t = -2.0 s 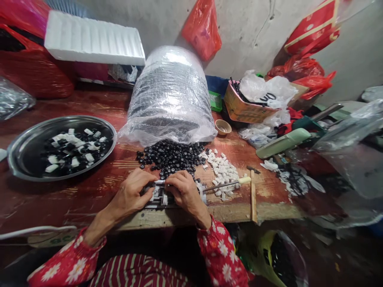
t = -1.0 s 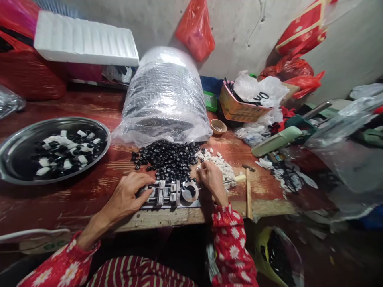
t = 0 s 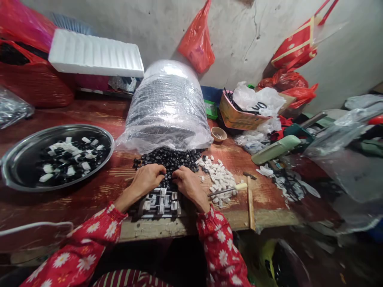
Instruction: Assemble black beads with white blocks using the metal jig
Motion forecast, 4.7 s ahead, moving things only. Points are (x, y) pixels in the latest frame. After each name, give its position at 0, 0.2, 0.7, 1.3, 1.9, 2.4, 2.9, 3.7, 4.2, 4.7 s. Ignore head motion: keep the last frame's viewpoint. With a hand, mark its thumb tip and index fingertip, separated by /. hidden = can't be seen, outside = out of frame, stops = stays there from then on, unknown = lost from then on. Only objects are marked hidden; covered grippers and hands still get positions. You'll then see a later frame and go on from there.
left hand: (162, 175)/(165, 173) (163, 175)/(166, 175) (154, 188)/(157, 187) (150, 204)/(155, 201) (150, 204)/(152, 204) (150, 206)/(153, 203) (153, 203)/(156, 199) (147, 177)/(148, 174) (149, 177)/(151, 176) (149, 178)/(151, 176)
right hand: (175, 179)/(172, 180) (177, 178)/(175, 179) (180, 198)/(176, 198) (175, 208)/(169, 204) (173, 207)/(170, 207) (175, 208)/(171, 206) (206, 194)/(200, 192) (196, 176)/(191, 176) (178, 192)/(172, 194) (173, 195)/(168, 197)

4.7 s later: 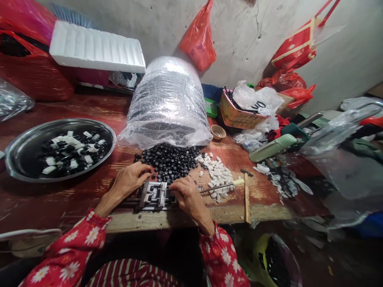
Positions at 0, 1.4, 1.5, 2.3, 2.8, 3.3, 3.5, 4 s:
metal jig lever with cream handle: (221, 187) (218, 195) (220, 201) (205, 233) (208, 232) (209, 231) (209, 231) (205, 235)
left hand: (150, 172)/(152, 171) (171, 189)/(172, 192) (169, 189)/(172, 192) (151, 192)/(156, 184) (154, 188)/(154, 185) (159, 189)/(161, 185) (159, 197)/(161, 184) (158, 196)/(160, 184)
right hand: (173, 189)/(169, 191) (219, 195)/(219, 193) (220, 203)/(219, 201) (215, 251)/(205, 237) (218, 248)/(207, 238) unknown

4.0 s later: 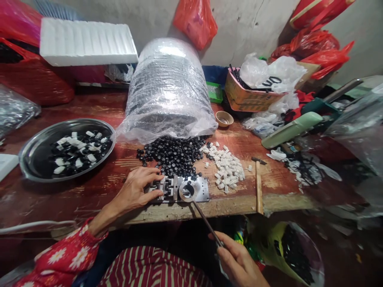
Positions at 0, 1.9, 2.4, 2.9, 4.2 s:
metal jig lever with cream handle: (210, 228) (202, 231) (195, 234) (200, 231) (229, 176)
left hand: (161, 190)/(163, 178) (162, 182)/(162, 180) (167, 202)/(166, 176) (167, 202)/(166, 178) (171, 198)/(170, 177)
right hand: (217, 245)/(207, 240) (208, 250)/(197, 250) (200, 254)/(191, 255) (199, 246)/(195, 256) (217, 188)/(212, 184)

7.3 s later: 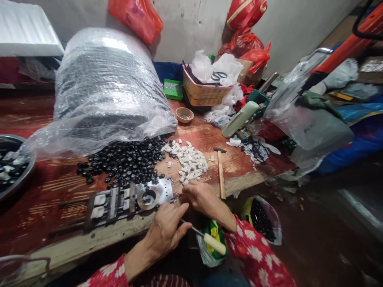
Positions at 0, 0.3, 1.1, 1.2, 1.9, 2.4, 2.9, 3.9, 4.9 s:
metal jig lever with cream handle: (193, 228) (192, 228) (192, 227) (193, 224) (196, 208) (193, 221) (187, 239) stops
small wooden-handled hammer: (221, 172) (221, 172) (221, 172) (221, 172) (225, 167) (198, 183) (188, 182) (193, 178) (194, 180)
left hand: (189, 224)/(189, 205) (191, 227)/(187, 223) (190, 225)/(187, 220) (190, 223)/(188, 218) (190, 209)/(193, 201) (194, 234)/(192, 215) (185, 242)/(185, 229) (182, 235)/(184, 228) (181, 232)/(184, 227)
right hand: (185, 194)/(184, 199) (174, 177)/(171, 179) (194, 166)/(189, 165) (211, 164)/(207, 162) (226, 173)/(223, 167) (211, 193)/(207, 187) (199, 191)/(194, 186) (200, 191)/(194, 182) (199, 192)/(193, 183)

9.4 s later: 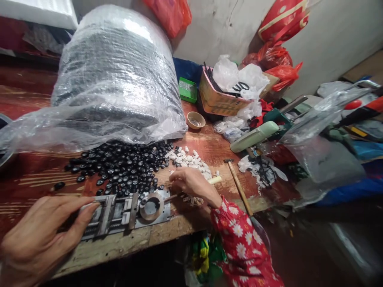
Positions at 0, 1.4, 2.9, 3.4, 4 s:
left hand: (98, 208)/(96, 201) (68, 202)/(74, 197) (71, 219)/(81, 212) (77, 229)/(89, 224) (78, 227)/(90, 214)
right hand: (174, 180)/(169, 183) (172, 183)/(168, 185) (138, 185)/(133, 182) (123, 220)/(116, 220) (125, 223)/(120, 216)

